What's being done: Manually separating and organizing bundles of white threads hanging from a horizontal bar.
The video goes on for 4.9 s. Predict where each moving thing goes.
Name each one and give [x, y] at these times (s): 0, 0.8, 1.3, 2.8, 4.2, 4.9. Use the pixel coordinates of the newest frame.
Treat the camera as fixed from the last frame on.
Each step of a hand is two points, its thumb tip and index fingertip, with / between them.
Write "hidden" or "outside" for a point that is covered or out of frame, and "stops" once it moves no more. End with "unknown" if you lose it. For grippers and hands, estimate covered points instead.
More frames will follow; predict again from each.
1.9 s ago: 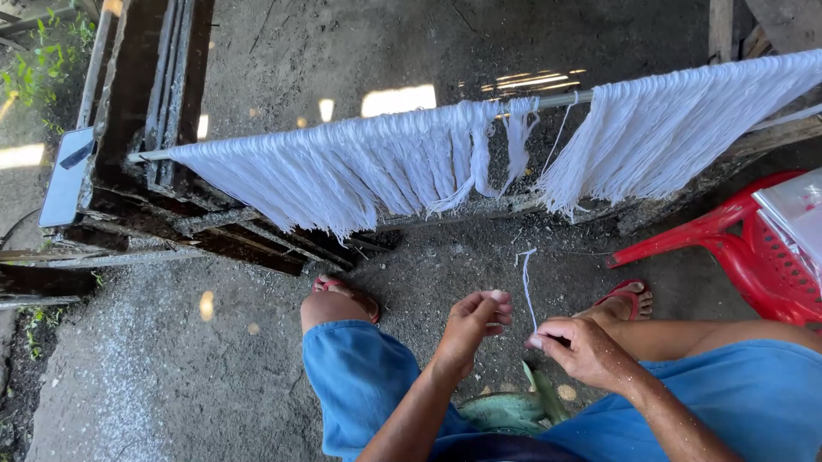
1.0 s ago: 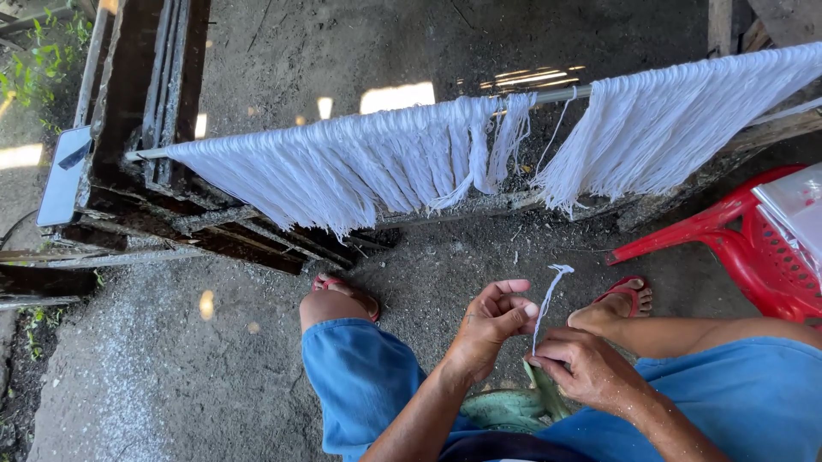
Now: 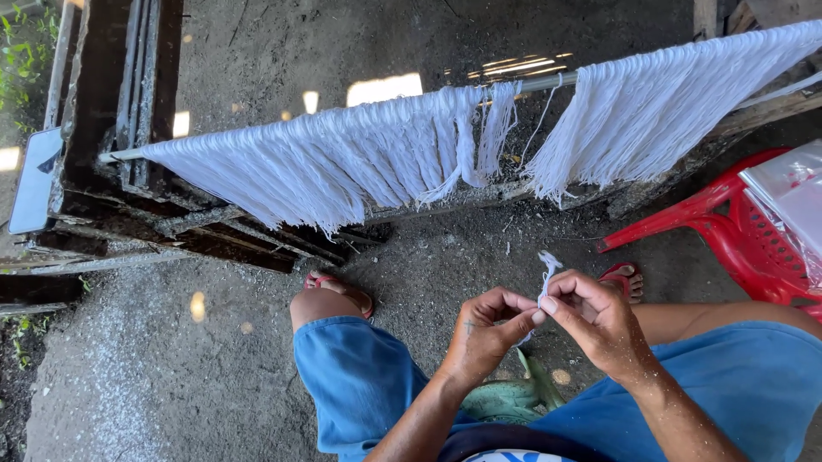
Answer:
loose white thread loop: [545, 289] [543, 292] [546, 295] outside [642, 201] hidden
long rod draped with white threads: [475, 94] [475, 94] [475, 94] [521, 65] [504, 79] [475, 94]
small white thread bundle: [495, 128] [495, 128] [495, 128] hidden hidden [512, 125]
left hand: [541, 314]/[536, 314] [527, 304]/[524, 309] [531, 303]/[528, 303] [575, 66]/[536, 68] [547, 88]/[528, 80] [468, 99]/[475, 87]
right hand: [546, 301]/[548, 310] [548, 299]/[549, 302] [544, 300]/[542, 308] outside [620, 224]/[622, 234] [504, 125]/[498, 145]

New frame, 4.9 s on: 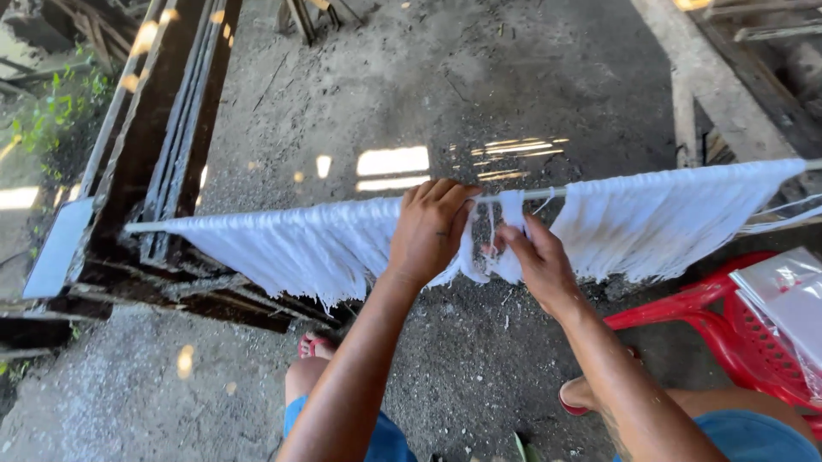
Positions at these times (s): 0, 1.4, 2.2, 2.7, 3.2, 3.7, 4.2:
small white thread bundle: [511, 236] [516, 268] [525, 295] [508, 291] [520, 291] [528, 292] [523, 288]
left hand: [472, 204]/[479, 193] [492, 353]/[496, 356] [494, 335]/[506, 344] [486, 344]/[493, 358] [494, 335]/[497, 329] [475, 321]/[486, 328] [507, 359]/[517, 386]
right hand: [504, 226]/[498, 241] [519, 306]/[512, 313] [521, 344]/[521, 348] [505, 338]/[495, 333] [518, 335]/[517, 345] [527, 338]/[528, 336] [522, 324]/[523, 329]

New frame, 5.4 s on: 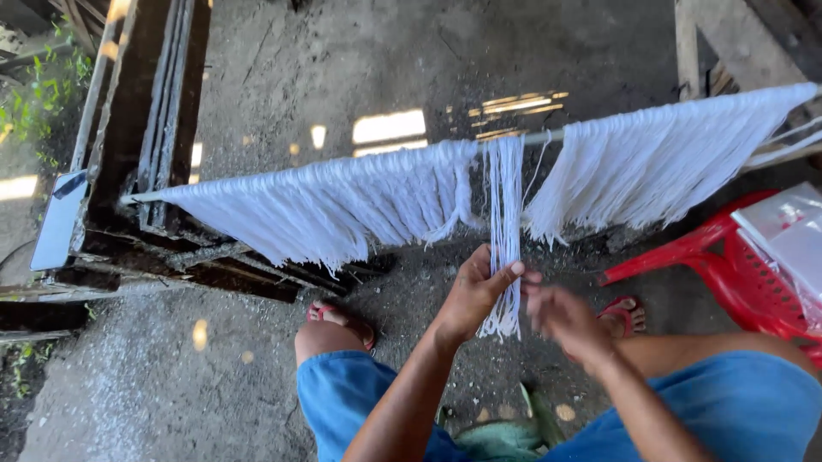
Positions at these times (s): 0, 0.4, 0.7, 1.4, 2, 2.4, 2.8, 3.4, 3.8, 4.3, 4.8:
small white thread bundle: [505, 234] [504, 230] [507, 228] [502, 216] [490, 230] [502, 227] [502, 230] [516, 218] [577, 176] [577, 176] hidden
twisted white thread bundle: [462, 193] [462, 193] [462, 193] [462, 193] [462, 193] [462, 193] [462, 193] [462, 193] [462, 193] [494, 173] [526, 167]
left hand: [524, 263]/[520, 262] [514, 256]/[506, 257] [495, 243]/[503, 236] [514, 243]/[516, 246] [496, 274]/[500, 290] [514, 250]/[516, 254] [510, 259]/[507, 264] [540, 304]/[532, 313] [476, 236]/[471, 227] [455, 174]/[453, 135] [457, 176]/[450, 127]
right hand: [540, 308]/[530, 306] [543, 249]/[542, 254] [544, 247]/[541, 241] [524, 248]/[538, 258] [513, 253]/[520, 271] [525, 264]/[523, 276] [506, 246]/[503, 246] [516, 271]/[513, 277] [579, 271]/[595, 257] [516, 153]/[511, 151] [535, 145]/[532, 154]

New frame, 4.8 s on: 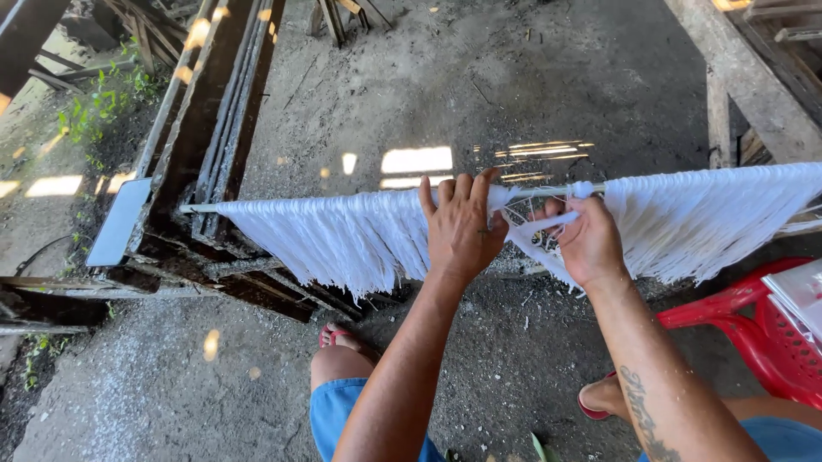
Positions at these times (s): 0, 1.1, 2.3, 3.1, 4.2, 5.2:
twisted white thread bundle: [565, 218] [551, 249] [536, 220] [548, 280] [539, 273] [530, 274]
left hand: [494, 219]/[492, 174] [535, 268]/[536, 265] [502, 290]/[513, 324] [545, 289]/[544, 291] [557, 306]/[549, 313] [514, 292]/[516, 296]
right hand: [573, 197]/[569, 206] [534, 285]/[530, 299] [511, 235]/[522, 263] [529, 356]/[514, 338] [548, 318]/[550, 319] [575, 287]/[567, 300]

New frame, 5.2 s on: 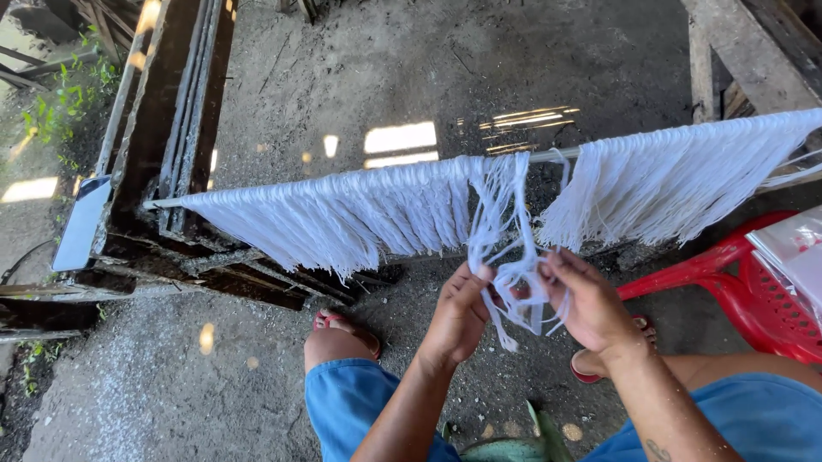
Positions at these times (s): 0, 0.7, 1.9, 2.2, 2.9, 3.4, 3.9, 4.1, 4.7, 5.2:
left hand: [491, 263]/[494, 267] [496, 270]/[513, 276] [527, 277]/[513, 278] [530, 275]/[537, 273] [520, 280]/[514, 288] [485, 284]/[492, 286] [502, 297]/[498, 299] [516, 298]/[509, 300] [496, 298]/[494, 316] [496, 307]/[499, 312]
right hand: [553, 254]/[546, 267] [544, 261]/[525, 274] [519, 321]/[510, 346] [541, 356]/[531, 319] [511, 269]/[513, 273] [558, 252]/[538, 258] [536, 275]/[511, 275] [506, 289]/[505, 288] [529, 263]/[533, 280] [516, 264]/[499, 258]

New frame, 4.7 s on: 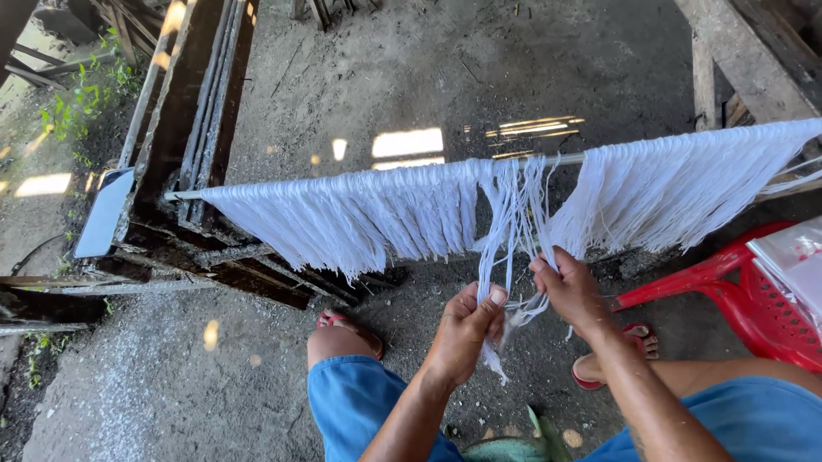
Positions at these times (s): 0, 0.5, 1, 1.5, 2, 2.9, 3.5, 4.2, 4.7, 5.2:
left hand: [504, 292]/[501, 310] [503, 302]/[505, 308] [500, 266]/[508, 270] [504, 259]/[509, 264] [501, 270]/[504, 277] [489, 290]/[494, 301] [503, 278]/[509, 280] [510, 267]/[513, 269] [501, 294]/[515, 310] [506, 329]/[522, 347]
right hand: [535, 263]/[539, 279] [523, 261]/[506, 256] [524, 269]/[527, 270] [534, 277]/[537, 274] [555, 267]/[547, 268] [544, 247]/[530, 244] [495, 254]/[500, 258] [526, 255]/[525, 262] [532, 249]/[531, 252] [534, 251]/[528, 246]

